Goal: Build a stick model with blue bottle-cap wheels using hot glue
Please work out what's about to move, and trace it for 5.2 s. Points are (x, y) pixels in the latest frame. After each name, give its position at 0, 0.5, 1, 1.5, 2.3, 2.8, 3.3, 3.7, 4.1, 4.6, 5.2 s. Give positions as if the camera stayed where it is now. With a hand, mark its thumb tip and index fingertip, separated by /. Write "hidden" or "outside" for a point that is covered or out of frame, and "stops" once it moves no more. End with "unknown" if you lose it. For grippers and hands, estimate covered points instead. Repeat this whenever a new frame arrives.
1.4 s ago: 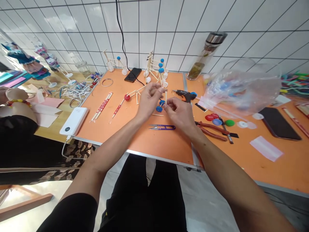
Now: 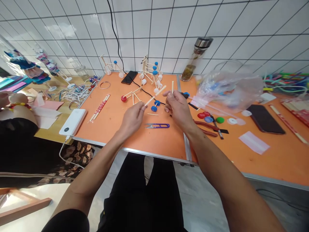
short wooden stick: (172, 88) (210, 84) (203, 85) (198, 84) (194, 84) (182, 85) (166, 93) (162, 96) (164, 95) (170, 90) (169, 96)
long wooden chopstick: (154, 97) (184, 95) (178, 97) (174, 98) (173, 89) (154, 89) (156, 91) (156, 87) (154, 88) (160, 102) (163, 107)
red and clear chopstick wrapper: (150, 101) (140, 111) hidden hidden hidden hidden hidden hidden hidden hidden hidden
left hand: (144, 107)/(146, 110) (135, 112)/(136, 118) (118, 145)/(117, 151) (133, 138)/(135, 139) (166, 95)/(163, 99) (157, 88)/(156, 90) (158, 89)/(156, 91) (164, 94)/(161, 93) (155, 83)/(154, 84) (166, 89)/(163, 89) (171, 98)/(168, 92)
right hand: (167, 90)/(166, 98) (206, 72)/(194, 90) (200, 74)/(191, 91) (193, 75)/(186, 92) (188, 76)/(180, 90) (178, 84)/(174, 95) (163, 91)/(161, 103) (161, 94)/(160, 108) (162, 96)/(160, 105) (167, 93)/(163, 97) (166, 93)/(165, 100)

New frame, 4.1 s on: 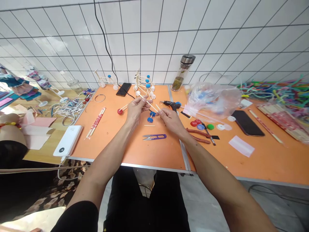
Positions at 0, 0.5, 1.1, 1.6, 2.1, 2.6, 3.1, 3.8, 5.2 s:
short wooden stick: (158, 108) (163, 105) (163, 110) (163, 111) (164, 110) (164, 111) stops
long wooden chopstick: (149, 104) (155, 118) (158, 122) (159, 123) (159, 122) (159, 122) (160, 123) stops
left hand: (149, 98)/(148, 99) (159, 104)/(157, 103) (165, 112)/(162, 105) (166, 112)/(162, 106) (167, 113)/(162, 107) (167, 112)/(162, 105) (168, 113)/(163, 106) (168, 113)/(163, 106) (169, 116)/(163, 106)
right hand: (157, 110)/(156, 117) (161, 107)/(157, 110) (160, 108)/(160, 114) (159, 110)/(159, 114) (160, 109)/(159, 113) (161, 107)/(159, 111) (160, 108)/(160, 112) stops

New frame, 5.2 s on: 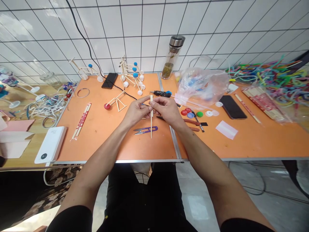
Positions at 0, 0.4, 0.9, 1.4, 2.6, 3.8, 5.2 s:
short wooden stick: (153, 105) (153, 105) (152, 104) (152, 105) (138, 95) (140, 97) (141, 100)
long wooden chopstick: (151, 117) (152, 117) (151, 116) (151, 117) (146, 107) stops
left hand: (159, 108)/(153, 97) (159, 109)/(153, 97) (159, 111)/(154, 97) (155, 110)/(153, 99) (144, 97)/(141, 97) (148, 96)/(142, 98) (144, 97)/(145, 98)
right hand: (147, 102)/(151, 106) (147, 102)/(151, 106) (148, 102)/(150, 106) (147, 103)/(150, 106) (146, 101)/(148, 107) (143, 105)/(147, 111) (143, 105)/(147, 112)

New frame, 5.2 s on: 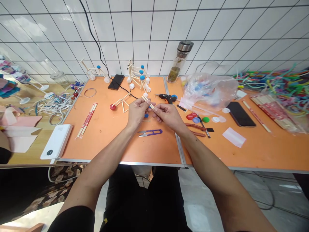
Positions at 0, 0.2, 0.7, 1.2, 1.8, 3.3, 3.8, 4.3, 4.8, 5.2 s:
left hand: (151, 99)/(151, 100) (153, 97)/(152, 99) (155, 97)/(151, 100) (149, 95)/(147, 98) (150, 96)/(148, 99) (149, 94)/(146, 92) (151, 97)/(150, 99) stops

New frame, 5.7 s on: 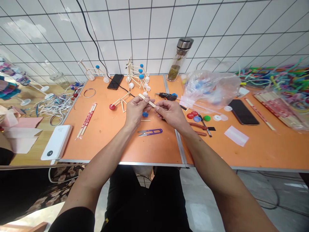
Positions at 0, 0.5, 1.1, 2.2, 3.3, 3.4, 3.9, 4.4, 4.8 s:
short wooden stick: (147, 100) (148, 100) (148, 101) (156, 118) (144, 109) (145, 108) (142, 106) (145, 108) (148, 112)
long wooden chopstick: (153, 105) (153, 105) (153, 106) (158, 118) (150, 94) (151, 92) (146, 89) (151, 91) (156, 98)
red-handled pliers: (197, 128) (197, 128) (197, 128) hidden (184, 124) (192, 116) (165, 96) (161, 101) (159, 104)
left hand: (151, 96)/(149, 98) (152, 96)/(150, 98) (151, 99)/(150, 100) (152, 120)/(153, 125) (152, 103)/(148, 105) (152, 102)/(148, 104) (150, 98)/(146, 101) (152, 102)/(149, 103) (154, 108)/(153, 109)
right hand: (152, 107)/(155, 109) (152, 107)/(155, 110) (153, 108)/(156, 110) (162, 116)/(161, 120) (189, 130)/(186, 124) (191, 124)/(190, 117) (160, 101)/(160, 104) (160, 109)/(159, 109) (161, 112)/(160, 113)

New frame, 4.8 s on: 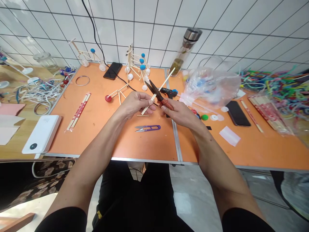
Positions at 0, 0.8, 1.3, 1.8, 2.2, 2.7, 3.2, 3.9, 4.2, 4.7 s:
short wooden stick: (147, 106) (147, 107) (147, 108) (147, 107) (147, 108) (144, 98) (143, 94) (146, 93) (147, 94) (144, 97)
long wooden chopstick: (158, 92) (158, 93) (159, 94) (157, 95) (149, 106) (145, 97) (144, 94) (147, 93) (148, 94) (146, 97)
red-handled pliers: (161, 98) (161, 100) (161, 100) (160, 100) (164, 101) (178, 121) (191, 125) stops
left hand: (155, 102)/(153, 104) (154, 104)/(153, 106) (156, 104)/(153, 107) (153, 104)/(154, 105) (153, 105)/(152, 106) (150, 92)/(147, 92) (147, 88)/(145, 89) (149, 88)/(147, 83) (150, 89)/(148, 83) (143, 87)/(141, 83)
right hand: (161, 107)/(159, 108) (161, 107)/(160, 109) (162, 107)/(161, 108) (158, 108)/(162, 110) (163, 109)/(167, 111) (179, 128)/(182, 125) (146, 102)/(147, 104) (143, 103)/(148, 105) (144, 103)/(149, 105) (151, 95)/(149, 105)

